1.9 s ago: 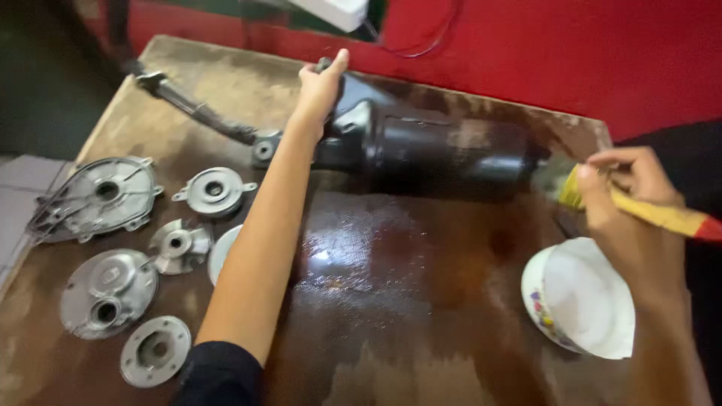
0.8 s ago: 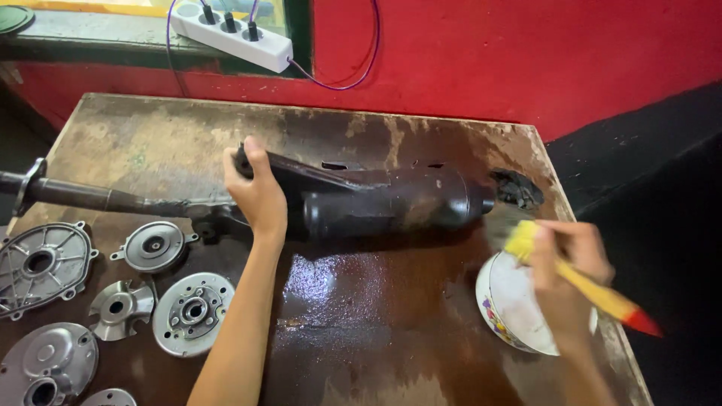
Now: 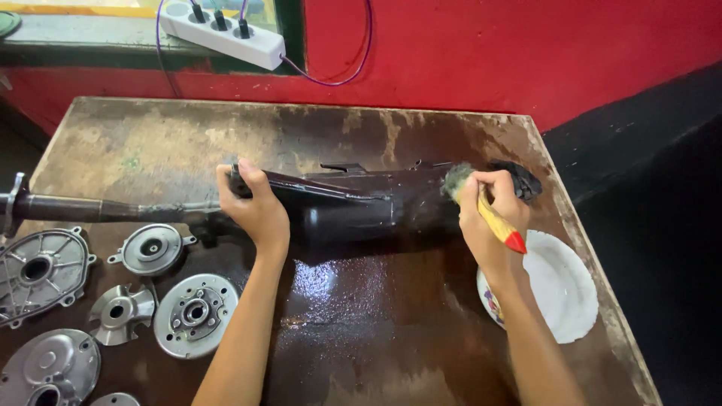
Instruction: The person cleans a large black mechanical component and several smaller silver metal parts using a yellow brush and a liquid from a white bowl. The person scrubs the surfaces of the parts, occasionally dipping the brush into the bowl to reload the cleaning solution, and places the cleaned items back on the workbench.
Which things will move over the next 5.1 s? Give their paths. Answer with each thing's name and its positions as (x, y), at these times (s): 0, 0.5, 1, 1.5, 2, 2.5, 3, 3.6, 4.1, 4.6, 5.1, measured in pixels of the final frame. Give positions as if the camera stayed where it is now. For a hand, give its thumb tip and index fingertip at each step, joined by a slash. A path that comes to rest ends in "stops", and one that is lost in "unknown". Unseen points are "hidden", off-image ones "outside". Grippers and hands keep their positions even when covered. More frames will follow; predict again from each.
yellow brush with red tip: (486, 211) (460, 238) (461, 248) (463, 253) (463, 250) (473, 230) (486, 241) (479, 239) (434, 239) (387, 257) (370, 263)
right hand: (459, 186)/(460, 191) (423, 218)/(429, 213) (427, 220)/(432, 216) (443, 211)/(447, 212) (454, 206)/(464, 206) (458, 193)/(465, 197) (449, 212)/(456, 215) (455, 205)/(462, 209) (402, 215)/(408, 214) (345, 237)/(354, 233) (327, 246)/(330, 234)

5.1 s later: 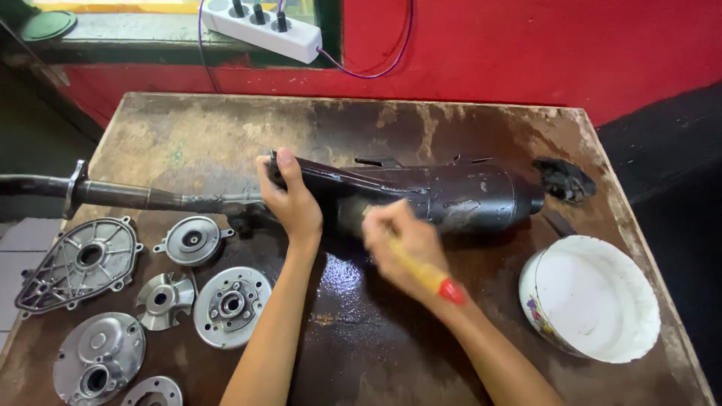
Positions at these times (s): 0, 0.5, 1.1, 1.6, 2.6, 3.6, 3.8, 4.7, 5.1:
yellow brush with red tip: (403, 254) (375, 245) (347, 221) (341, 229) (442, 283) (493, 264) (505, 260) (486, 261) (653, 270)
left hand: (284, 151)/(291, 169) (270, 164)/(285, 161) (243, 174)/(287, 168) (241, 173)/(287, 160) (273, 147)/(290, 160) (272, 143)/(289, 150) (274, 144)/(288, 143) (270, 143)/(287, 163) (266, 154)/(286, 153)
right hand: (359, 234)/(363, 223) (339, 221)/(343, 209) (316, 187)/(323, 183) (307, 203)/(309, 193) (432, 234)/(442, 232) (501, 227)/(508, 227) (499, 232)/(503, 233) (478, 221)/(483, 222) (606, 250)/(617, 252)

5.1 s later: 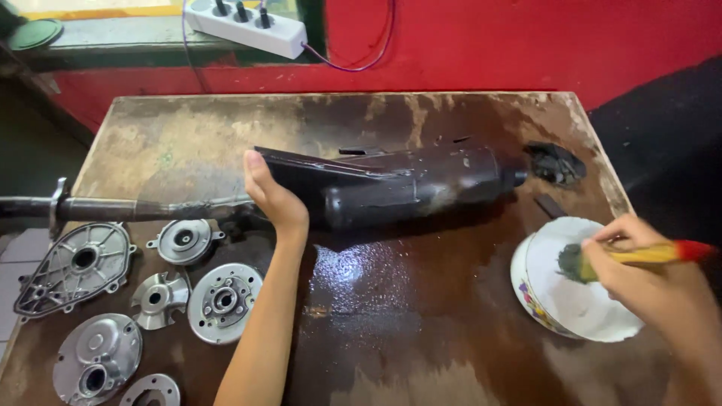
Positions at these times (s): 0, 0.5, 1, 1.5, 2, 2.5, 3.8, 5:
black exhaust muffler: (352, 196) (358, 199) (361, 201) (361, 197) (368, 198) (359, 198) stops
yellow brush with red tip: (634, 256) (586, 201) (501, 147) (445, 142) (500, 143) (508, 168) (492, 215) (461, 217)
left hand: (252, 156)/(273, 155) (251, 169)/(272, 163) (256, 170)/(274, 175) (254, 173)/(280, 180) (253, 177)/(280, 179) (250, 173)/(277, 179) (252, 158)/(274, 168) (254, 154)/(275, 163)
right hand: (588, 239)/(600, 240) (522, 174)/(528, 177) (487, 121)/(494, 128) (415, 128)/(425, 135) (464, 143)/(469, 151) (469, 151)/(476, 158) (486, 167)/(495, 170) (440, 179)/(448, 174)

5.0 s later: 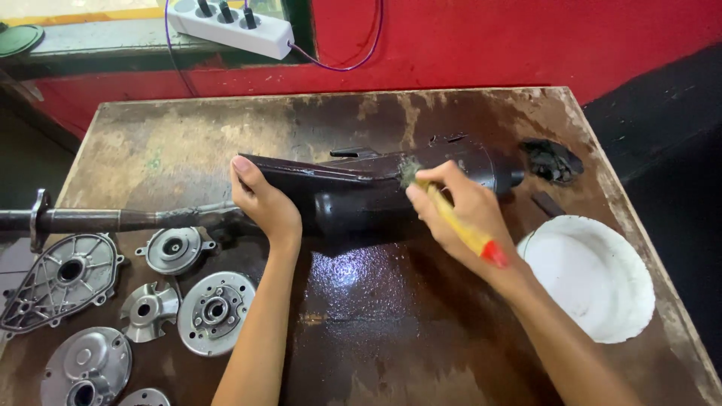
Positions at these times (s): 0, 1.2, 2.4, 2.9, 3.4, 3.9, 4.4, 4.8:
black exhaust muffler: (343, 201) (342, 189) (347, 167) (337, 169) stops
yellow brush with red tip: (451, 215) (428, 224) (397, 200) (373, 206) (218, 300) (180, 315) (607, 279) (596, 271)
small notched silver plate: (148, 310) (148, 310) (148, 310) (148, 310) (177, 292) (177, 291) (279, 299) (356, 261)
left hand: (238, 159)/(261, 168) (249, 123)/(259, 124) (270, 104)/(260, 118) (200, 142)/(211, 136) (174, 332)/(150, 283) (175, 317)/(142, 271) (230, 289)/(287, 268) (326, 242)/(362, 231)
right hand: (428, 178)/(437, 173) (396, 195)/(404, 184) (368, 172)/(374, 162) (337, 187)/(346, 176) (176, 297)/(183, 285) (140, 319)/(143, 308) (532, 245)/(535, 245) (556, 267)/(558, 270)

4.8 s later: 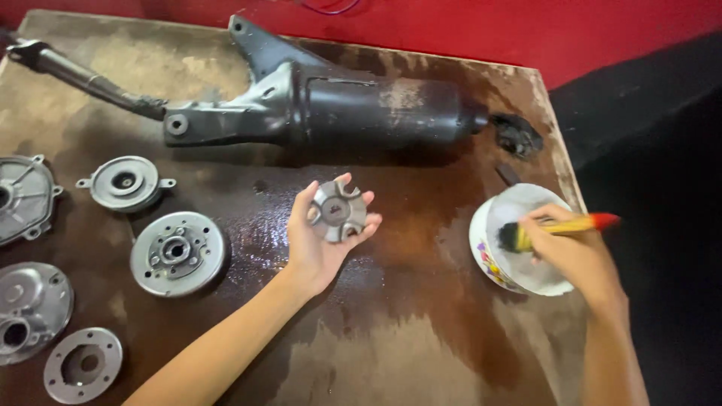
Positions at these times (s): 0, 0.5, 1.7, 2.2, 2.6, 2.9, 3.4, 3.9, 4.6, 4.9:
yellow brush with red tip: (558, 228) (363, 254) (394, 227) (395, 227) (390, 225) (388, 229) (397, 231) stops
left hand: (314, 182)/(349, 177) (315, 174)/(347, 167) (314, 173)/(342, 166) (312, 173)/(341, 166) (311, 171)/(351, 173) (304, 171)/(343, 172) (309, 174)/(342, 170) (310, 175)/(341, 169) stops
right hand: (525, 224)/(525, 227) (344, 213)/(347, 209) (369, 198)/(372, 199) (366, 202)/(369, 201) (359, 205)/(364, 201) (356, 208)/(363, 203) (362, 208)/(366, 206) stops

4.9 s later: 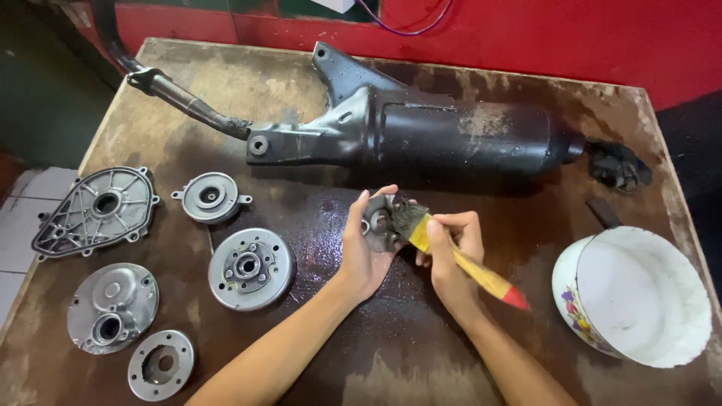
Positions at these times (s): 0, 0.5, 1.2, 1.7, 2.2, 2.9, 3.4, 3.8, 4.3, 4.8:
yellow brush with red tip: (460, 257) (459, 255) (453, 257) (450, 259) (443, 260) (443, 263) (445, 265) (455, 258) stops

